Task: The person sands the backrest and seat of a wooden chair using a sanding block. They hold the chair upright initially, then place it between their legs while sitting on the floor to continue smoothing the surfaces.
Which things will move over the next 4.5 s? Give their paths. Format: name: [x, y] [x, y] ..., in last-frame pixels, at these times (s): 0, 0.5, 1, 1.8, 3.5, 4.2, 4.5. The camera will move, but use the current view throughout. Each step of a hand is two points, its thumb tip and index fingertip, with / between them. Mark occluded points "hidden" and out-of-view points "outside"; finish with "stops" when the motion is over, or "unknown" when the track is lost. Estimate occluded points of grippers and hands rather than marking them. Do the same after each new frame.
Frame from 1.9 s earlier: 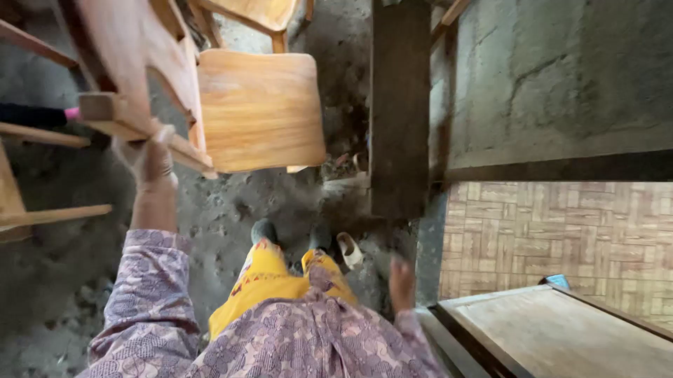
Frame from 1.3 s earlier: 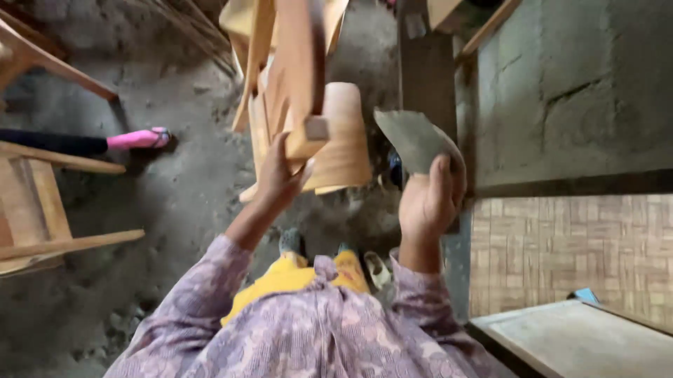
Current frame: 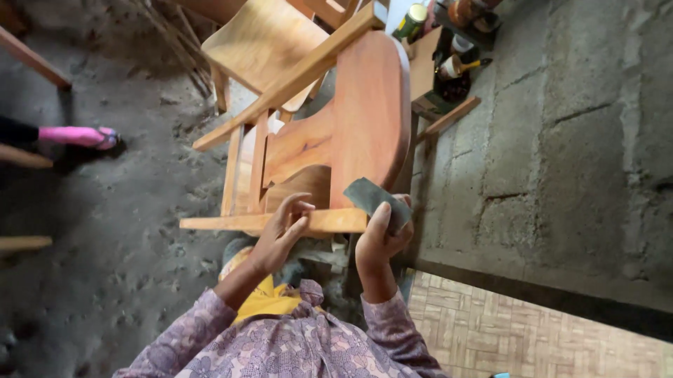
wooden chair with reddish backrest: [300, 149] [300, 134] [294, 124] [325, 132] [329, 127] [352, 175] [363, 166]
gray sandpaper piece: [375, 203] [380, 211] [367, 207] [382, 141] [427, 147] [458, 140] [472, 139]
left hand: [306, 220]/[309, 195] [355, 208]/[357, 182] [347, 207]/[344, 196] [381, 181]/[403, 165] [372, 180]/[386, 174] [452, 151]/[455, 156] [469, 128]/[465, 141]
right hand: [381, 201]/[384, 200] [382, 206]/[383, 210] [356, 199]/[376, 211] [363, 198]/[393, 195] [379, 214]/[397, 214] [380, 213]/[406, 205] [385, 209]/[411, 204]

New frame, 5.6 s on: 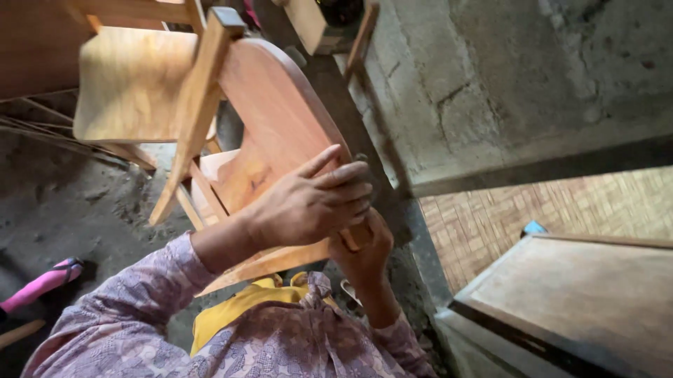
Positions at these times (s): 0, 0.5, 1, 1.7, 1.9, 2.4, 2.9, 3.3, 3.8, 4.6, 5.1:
wooden chair with reddish backrest: [252, 178] [250, 186] [235, 179] [274, 212] [265, 174] [272, 185] [260, 179] [263, 192] [251, 184] [247, 169] [258, 181]
gray sandpaper piece: [360, 170] [264, 34] [351, 151] [359, 127] [376, 179] [274, 18] [375, 207] [312, 62] [375, 211] [318, 143] [308, 185]
left hand: [359, 218]/[367, 210] [271, 40]/[273, 49] [336, 183]/[358, 169] [338, 149]/[364, 137] [352, 208]/[374, 209] [265, 35]/[276, 39] [345, 224]/[370, 216] [297, 101]/[312, 92] [352, 226]/[366, 219] [304, 169]/[307, 156] [308, 194]/[312, 167]
right hand: [335, 234]/[349, 220] [331, 231]/[354, 208] [330, 227]/[353, 207] [343, 219]/[357, 220] [342, 222]/[357, 218] [337, 221]/[352, 223] [327, 234]/[342, 234] [324, 231]/[340, 226] [321, 230]/[340, 237] [341, 223]/[354, 208] [332, 224]/[344, 208]

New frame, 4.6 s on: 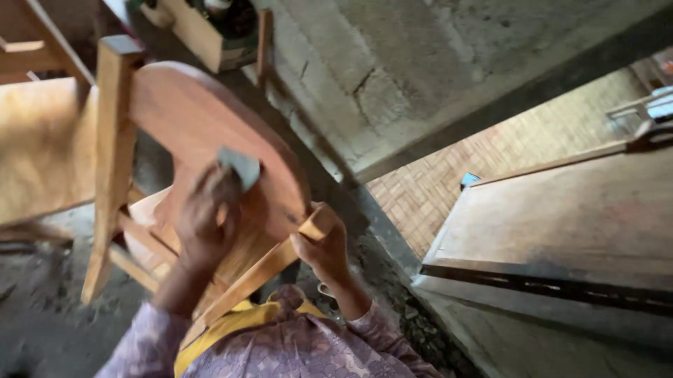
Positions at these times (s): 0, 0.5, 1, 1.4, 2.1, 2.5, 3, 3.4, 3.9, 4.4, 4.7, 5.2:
wooden chair with reddish backrest: [173, 215] [187, 226] [180, 234] [189, 247] [157, 244] [123, 255] [120, 254] [143, 257] [148, 255] [144, 257] [113, 265] [109, 260]
gray sandpaper piece: [240, 168] [244, 212] [263, 240] [122, 159] [259, 237] [133, 126] [117, 121] [241, 194] [261, 250] [248, 236] [109, 124] [136, 134]
left hand: [234, 198]/[233, 184] [247, 221]/[242, 193] [275, 264]/[262, 233] [130, 177]/[110, 153] [248, 255]/[260, 221] [154, 164]/[145, 133] [145, 155]/[131, 129] [236, 215]/[230, 198] [250, 264]/[253, 242] [245, 256]/[248, 228] [137, 161]/[124, 132] [156, 170]/[143, 148]
right hand: [289, 238]/[298, 219] [279, 243]/[286, 224] [278, 252]/[276, 226] [270, 257]/[271, 226] [292, 247]/[286, 230] [296, 250]/[290, 234] [304, 247]/[297, 235] [303, 249]/[297, 244] [298, 250]/[297, 236] [290, 255]/[293, 236] [286, 259]/[283, 245] [291, 257]/[290, 243]

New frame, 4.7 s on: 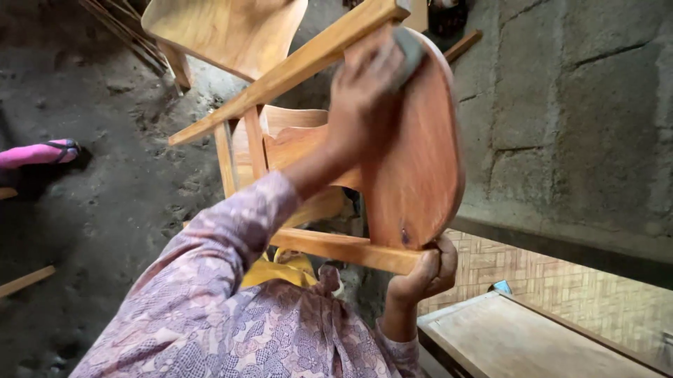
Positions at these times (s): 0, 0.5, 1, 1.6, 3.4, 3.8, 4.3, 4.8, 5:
wooden chair with reddish backrest: [300, 149] [296, 143] [308, 162] [320, 164] [300, 163] [285, 160] [309, 157] [318, 158] [321, 158]
gray sandpaper piece: [406, 53] [402, 71] [419, 141] [295, 157] [275, 142] [340, 141] [288, 165] [294, 170] [291, 172]
left hand: [393, 92]/[407, 65] [383, 106]/[399, 86] [397, 157]/[401, 151] [299, 169]/[297, 171] [280, 148]/[281, 134] [335, 166]/[345, 145] [298, 177]/[296, 162] [298, 186]/[301, 170] [298, 187]/[297, 175]
right hand: [432, 252]/[428, 237] [435, 253]/[434, 240] [426, 253]/[432, 239] [439, 256]/[432, 212] [416, 231]/[431, 205] [420, 230]/[431, 207] [434, 227]/[444, 206] [449, 226]/[454, 210] [451, 224]/[457, 209]

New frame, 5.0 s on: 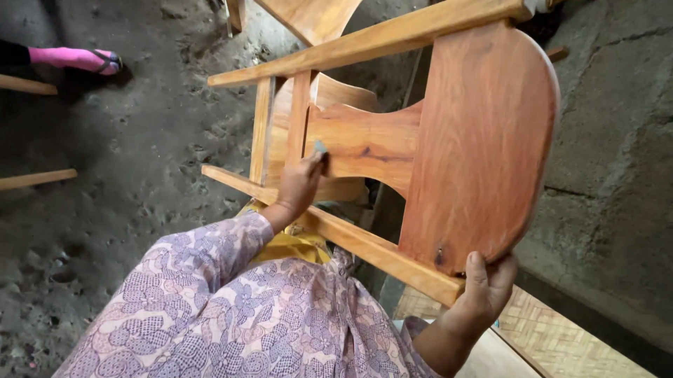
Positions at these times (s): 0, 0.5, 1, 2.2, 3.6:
wooden chair with reddish backrest: [355, 147] [360, 165] [372, 167] [370, 178] [330, 204]
gray sandpaper piece: [320, 150] [411, 250] [419, 268] hidden [340, 210]
left hand: [322, 167]/[325, 155] [396, 264]/[407, 251] [410, 288]/[430, 272] [313, 236]/[315, 219] [324, 212]/[330, 200]
right hand: [476, 259]/[487, 244] [488, 249]/[504, 226] [495, 242]/[510, 218] [489, 255]/[506, 233] [414, 272]/[419, 225]

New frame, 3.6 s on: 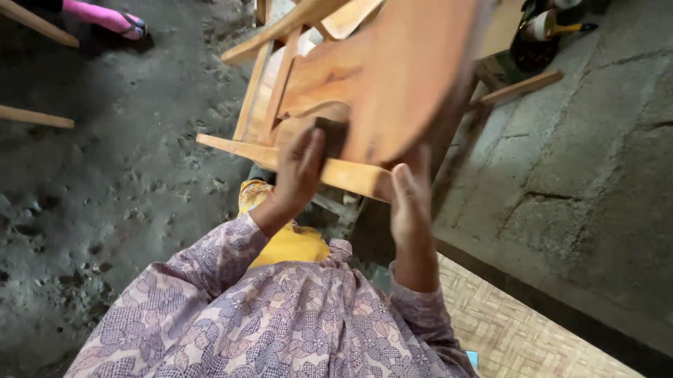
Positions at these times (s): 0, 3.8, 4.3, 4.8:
wooden chair with reddish backrest: [321, 84] hidden hidden [212, 85]
gray sandpaper piece: [330, 136] hidden hidden [198, 150]
right hand: [396, 167]/[406, 132] [390, 104]/[388, 105] [388, 116]/[383, 114] [390, 115]/[386, 114]

